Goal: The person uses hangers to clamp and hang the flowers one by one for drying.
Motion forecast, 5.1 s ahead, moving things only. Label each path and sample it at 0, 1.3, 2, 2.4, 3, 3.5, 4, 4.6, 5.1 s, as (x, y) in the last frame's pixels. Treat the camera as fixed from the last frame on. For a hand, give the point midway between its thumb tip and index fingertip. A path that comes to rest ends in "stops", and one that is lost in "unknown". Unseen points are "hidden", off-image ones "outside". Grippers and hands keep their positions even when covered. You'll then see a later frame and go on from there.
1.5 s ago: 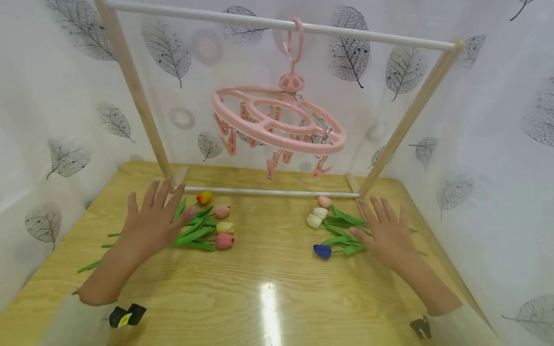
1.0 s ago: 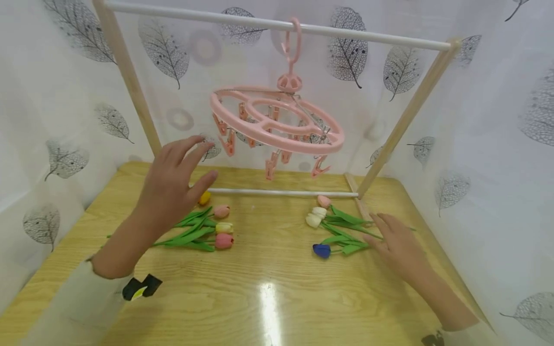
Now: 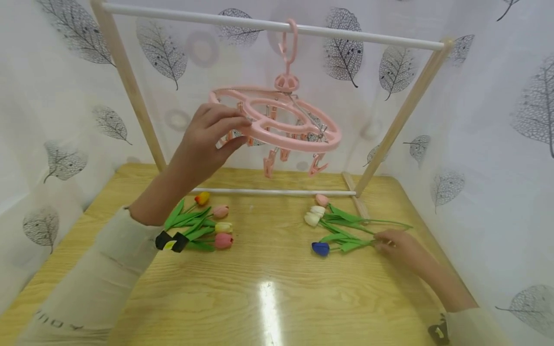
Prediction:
blue tulip: (352, 244) (351, 243) (347, 240) (342, 233) (315, 234) (290, 228) (283, 224) stops
left hand: (248, 132) (245, 128) (244, 127) (243, 128) (239, 128) (267, 194) (286, 216) stops
right hand: (375, 243) (373, 243) (374, 242) (366, 236) (336, 236) (310, 230) (295, 225) (290, 218) (328, 190)

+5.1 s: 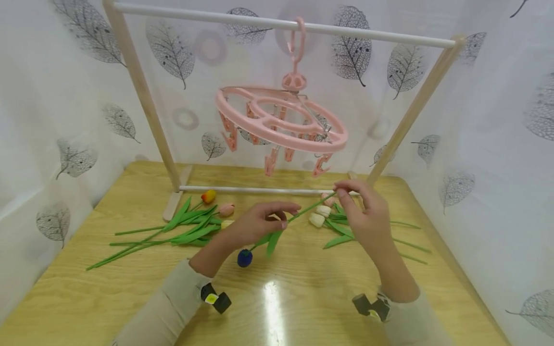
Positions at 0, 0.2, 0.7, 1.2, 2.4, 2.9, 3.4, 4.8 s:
blue tulip: (288, 220) (293, 220) (293, 213) (295, 209) (251, 179) (253, 179) (253, 179) (261, 181)
left hand: (294, 217) (297, 219) (297, 209) (297, 208) (251, 173) (255, 174) (254, 174) (263, 179)
right hand: (336, 190) (348, 186) (312, 173) (311, 168) (271, 158) stops

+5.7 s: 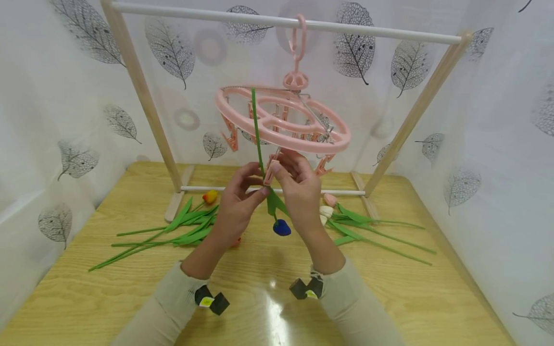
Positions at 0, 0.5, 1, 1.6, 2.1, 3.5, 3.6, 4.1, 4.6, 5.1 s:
white tulip: (362, 238) (362, 238) (362, 238) (362, 238) (362, 238) (362, 246) (362, 246) (363, 249) (343, 252) (312, 249)
left hand: (264, 177) (264, 177) (258, 176) (228, 133) (239, 121) (239, 125) (239, 124) (237, 120) (223, 129) (259, 195)
right hand: (275, 156) (276, 157) (277, 158) (324, 195) (364, 222) (389, 253) (389, 253) (391, 253) (372, 252) (347, 245)

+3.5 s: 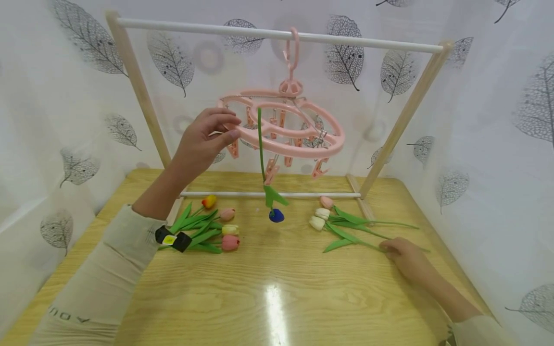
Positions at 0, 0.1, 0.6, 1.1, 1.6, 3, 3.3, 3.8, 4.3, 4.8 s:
white tulip: (357, 241) (356, 241) (357, 243) (338, 245) (308, 239) (282, 227) (279, 214) (282, 206) (280, 203) (287, 198)
left hand: (238, 129) (237, 128) (235, 124) (222, 133) (257, 195) (285, 230) (284, 218) (284, 211) stops
right hand: (385, 252) (385, 252) (386, 251) (368, 251) (343, 243) (297, 214) (314, 187) (299, 173) (295, 167) (303, 166)

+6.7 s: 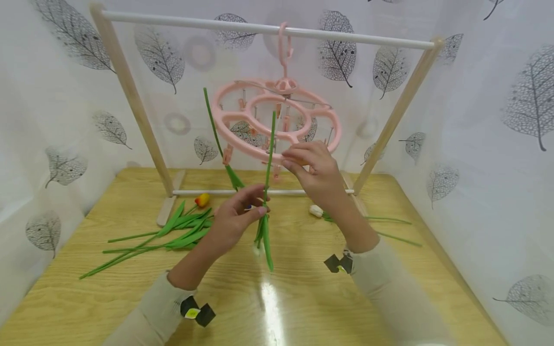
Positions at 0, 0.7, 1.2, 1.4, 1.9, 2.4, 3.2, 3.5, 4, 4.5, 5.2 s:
white tulip: (266, 192) (262, 191) (260, 190) (260, 190) (258, 189) (253, 188) (254, 188) (255, 189) (256, 190) (263, 188) (261, 182)
left hand: (267, 199) (263, 196) (261, 194) (260, 194) (259, 192) (254, 189) (255, 191) (256, 191) (258, 192) (249, 184) (223, 144)
right hand: (282, 161) (275, 162) (274, 181) (271, 179) (262, 174) (265, 177) (266, 176) (265, 177) (264, 176) (267, 172) (267, 171)

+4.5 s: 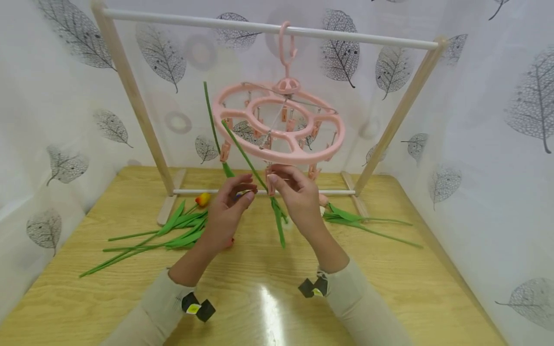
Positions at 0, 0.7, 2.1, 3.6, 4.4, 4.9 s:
white tulip: (354, 225) (354, 225) (354, 225) (354, 225) (359, 226) (333, 239)
left hand: (252, 185) (226, 144) (235, 142) (233, 142) (232, 142) (227, 142)
right hand: (270, 172) (269, 171) (369, 213) (378, 217) (377, 223) (351, 238)

